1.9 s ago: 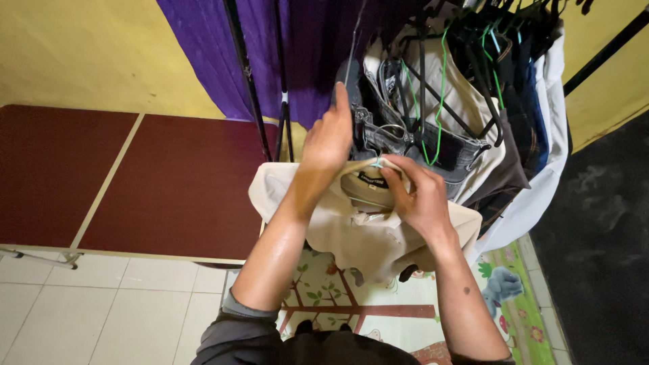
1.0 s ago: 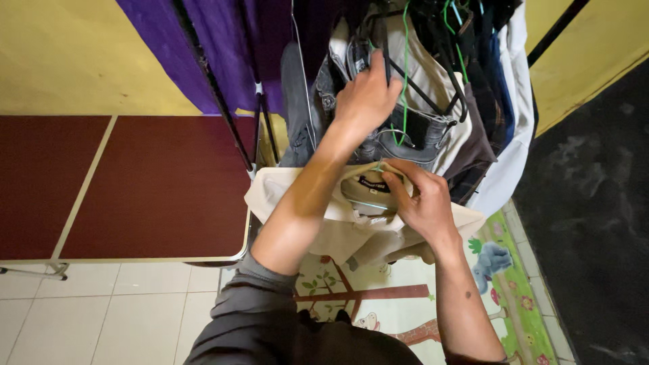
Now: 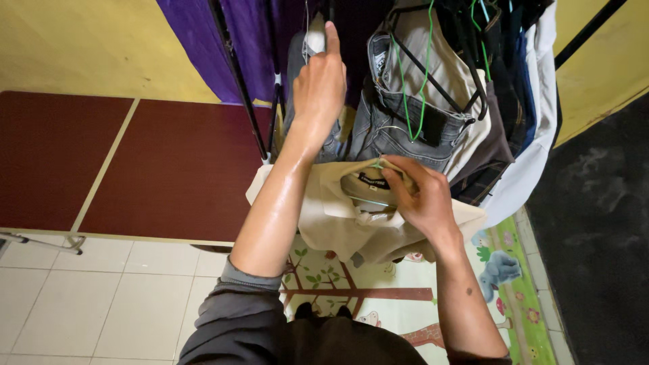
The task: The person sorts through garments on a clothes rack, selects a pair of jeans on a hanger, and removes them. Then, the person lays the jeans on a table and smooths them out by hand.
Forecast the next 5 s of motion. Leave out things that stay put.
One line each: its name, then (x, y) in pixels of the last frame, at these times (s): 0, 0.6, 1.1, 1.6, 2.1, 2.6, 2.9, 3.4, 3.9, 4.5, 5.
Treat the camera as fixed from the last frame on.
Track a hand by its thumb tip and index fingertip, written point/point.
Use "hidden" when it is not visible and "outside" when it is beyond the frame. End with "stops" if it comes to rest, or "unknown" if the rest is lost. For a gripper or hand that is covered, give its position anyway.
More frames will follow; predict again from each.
beige polo shirt on hanger: (365, 213) (388, 221) (385, 224) (366, 219) (377, 218) (400, 227) (401, 227) (402, 232) (401, 230) (383, 225) (391, 216)
faded grey jeans with white lining: (316, 81) (340, 100) stops
green wire hanger: (416, 86) (430, 79) (390, 67) (336, 54) (340, 90) stops
grey jeans with black patch: (408, 127) (408, 127) (408, 127) (408, 127) (408, 127) (408, 127) (408, 127) (421, 134) (389, 111) (359, 139) (380, 117)
left hand: (338, 61)/(324, 22) (442, 102)/(438, 50) (386, 101)/(385, 53) (335, 97)/(327, 55) (379, 90)/(363, 46) (464, 101)/(440, 78) (438, 111)/(420, 87) (472, 76)/(442, 46) (435, 76)/(409, 36) (365, 71)/(354, 38) (448, 80)/(422, 55)
right hand: (388, 171)/(389, 157) (408, 178)/(425, 155) (405, 178)/(412, 159) (383, 173)/(386, 153) (397, 179)/(403, 160) (424, 191)/(432, 174) (429, 187)/(436, 170) (428, 194)/(435, 178) (428, 190)/(434, 175) (410, 171)/(415, 153) (424, 152)/(431, 134)

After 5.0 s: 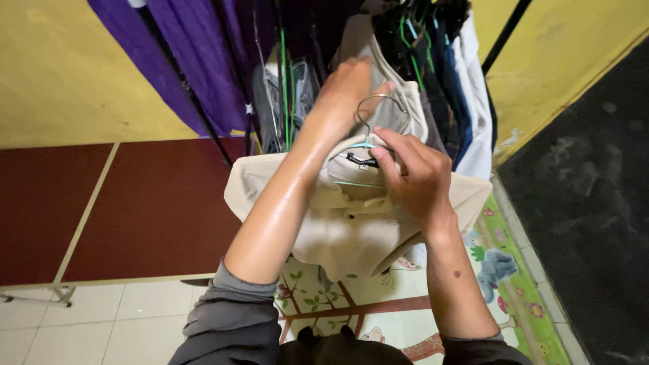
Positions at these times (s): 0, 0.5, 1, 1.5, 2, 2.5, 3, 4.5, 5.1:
beige polo shirt on hanger: (355, 211) (370, 217) (369, 218) (365, 215) (374, 221) (388, 227) (389, 226) (402, 232) (388, 226)
off-white sleeveless top: (380, 86) (363, 85) (348, 79) (326, 80) (331, 75) (355, 105) stops
grey-brown buttoned top: (430, 127) (430, 127) (430, 127) (430, 127) (430, 127) (388, 100) (358, 80) (384, 153) (384, 153)
dark plaid shirt: (444, 112) (444, 112) (444, 112) (444, 112) (444, 112) (444, 112) (444, 112) (385, 106) (358, 109)
left hand: (392, 86)/(369, 68) (420, 97)/(395, 72) (379, 82)/(364, 68) (333, 80)/(325, 65) (339, 71)/(331, 56) (417, 98)/(403, 65) (364, 89)/(356, 57) (426, 95)/(404, 72) (378, 91)/(364, 80)
right hand: (376, 150)/(378, 133) (390, 157)/(392, 138) (384, 159)/(384, 141) (381, 163)/(378, 144) (397, 171)/(395, 156) (416, 181)/(414, 165) (411, 176)/(407, 162) (422, 186)/(432, 175) (409, 177)/(412, 166)

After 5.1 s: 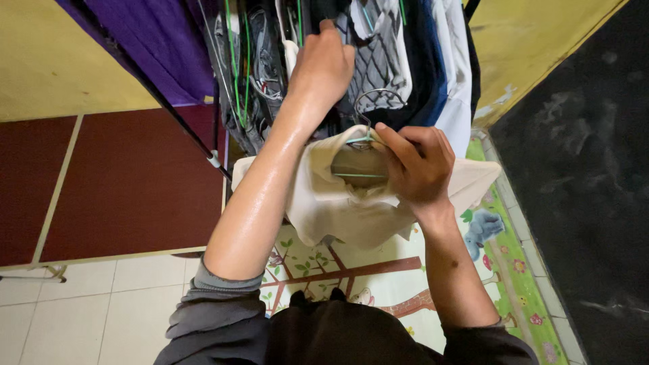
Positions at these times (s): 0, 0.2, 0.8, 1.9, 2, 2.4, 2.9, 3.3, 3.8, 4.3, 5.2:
beige polo shirt on hanger: (360, 195) (355, 192) (360, 194) (429, 252) (434, 263) (447, 281) (439, 284) (455, 296) (456, 340) (480, 332) (466, 285)
dark plaid shirt: (316, 66) (309, 66) (316, 67) (369, 122) stops
left hand: (344, 45)/(328, 32) (340, 48)/(323, 38) (343, 53)/(326, 25) (440, 205)/(466, 184) (446, 207)/(469, 191) (450, 206)/(483, 199) (464, 214)/(494, 196) (495, 228)/(535, 211) (494, 232)/(546, 228) (505, 205)/(549, 195) (380, 132)/(403, 101)
right hand: (380, 140)/(380, 128) (370, 141)/(375, 127) (382, 139)/(391, 128) (466, 223)/(476, 210) (472, 241)/(480, 215) (476, 339)/(487, 249) (488, 316)/(496, 250) (508, 331)/(524, 274) outside/(531, 316) (542, 341)/(544, 278) (547, 325)/(549, 274)

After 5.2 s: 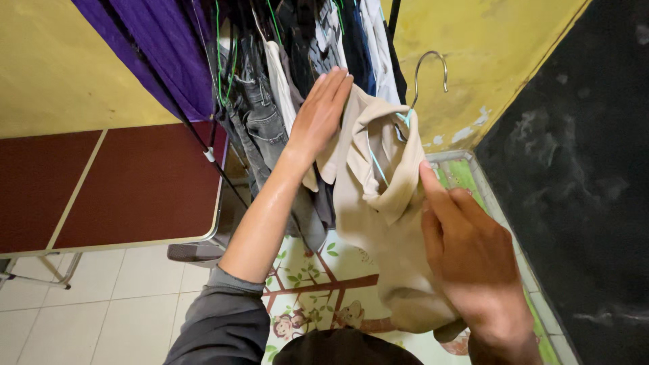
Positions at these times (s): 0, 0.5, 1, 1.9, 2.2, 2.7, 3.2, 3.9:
beige polo shirt on hanger: (390, 213) (355, 212) (339, 210) (331, 188) (331, 177) (333, 171) (325, 162) (324, 168)
left hand: (333, 104)/(348, 77) (337, 124)/(347, 90) (323, 132)/(340, 101) (310, 123)/(322, 95) (308, 101)/(296, 63) (309, 106)/(304, 67) (311, 101)/(297, 58) (317, 104)/(309, 58)
right hand: (428, 211)/(424, 167) (377, 191)/(373, 151) (353, 129)/(343, 91) (304, 54)/(312, 25) (287, 52)/(295, 27) (276, 40)/(289, 12) (279, 38)/(284, 10) (288, 25)/(293, 15)

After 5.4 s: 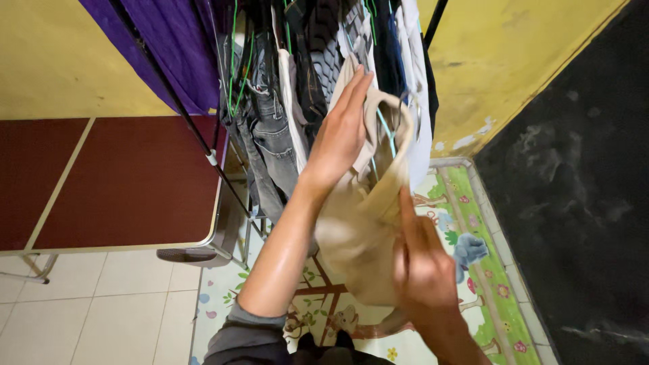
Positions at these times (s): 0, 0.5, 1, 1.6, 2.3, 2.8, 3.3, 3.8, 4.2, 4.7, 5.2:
beige polo shirt on hanger: (367, 198) (346, 145) (337, 138) (328, 129) (337, 76) (343, 75) (340, 54) outside outside outside (344, 2)
left hand: (358, 112)/(367, 74) (367, 184)/(379, 136) (369, 143)/(370, 102) (370, 131)/(367, 82) (365, 76)/(363, 31) (361, 62)/(356, 27) (358, 52)/(364, 20) (347, 67)/(357, 7) (352, 43)/outside (369, 29)/(378, 2) (361, 48)/(367, 31)
right hand: (406, 237)/(409, 189) (378, 193)/(380, 157) (367, 164)/(375, 124) (363, 160)/(364, 118) (368, 135)/(377, 87) (365, 105)/(364, 76) (368, 98)/(368, 61) (356, 64)/(362, 22) (367, 54)/(363, 15) (376, 50)/(373, 16) (369, 73)/(367, 38)

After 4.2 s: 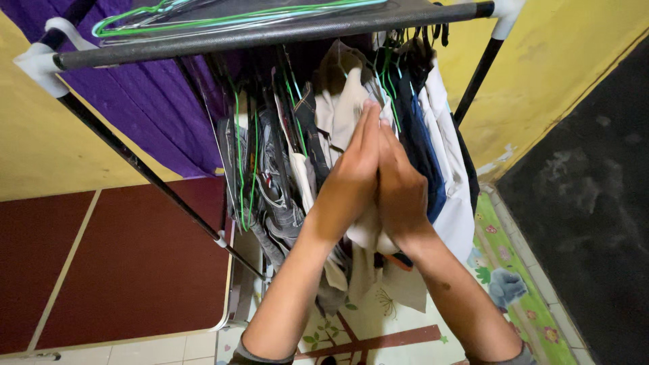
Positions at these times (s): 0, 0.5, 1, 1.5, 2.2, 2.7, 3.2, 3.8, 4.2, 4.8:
beige polo shirt on hanger: (355, 157) (363, 154) (366, 154) (372, 187) (382, 194) (378, 204) (368, 192) stops
dark plaid shirt: (315, 147) (315, 147) (315, 147) (315, 147) (315, 147) (315, 147) (291, 140) (325, 145) (334, 147) (360, 160)
left hand: (369, 156)/(373, 106) (384, 133)/(392, 107) (377, 152)/(382, 134) (382, 119)/(349, 83) (398, 121)/(386, 87) (370, 133)/(352, 98) (306, 139)/(288, 96) (329, 132)/(322, 98) (336, 136)/(325, 105) (366, 124)/(365, 105)
right hand: (385, 161)/(378, 126) (397, 159)/(390, 129) (391, 183)/(386, 152) (390, 196)/(391, 146) (404, 199)/(404, 150) (382, 188)/(391, 154) (307, 200)/(311, 173) (337, 200)/(332, 182) (352, 203)/(348, 193) (378, 188)/(376, 165)

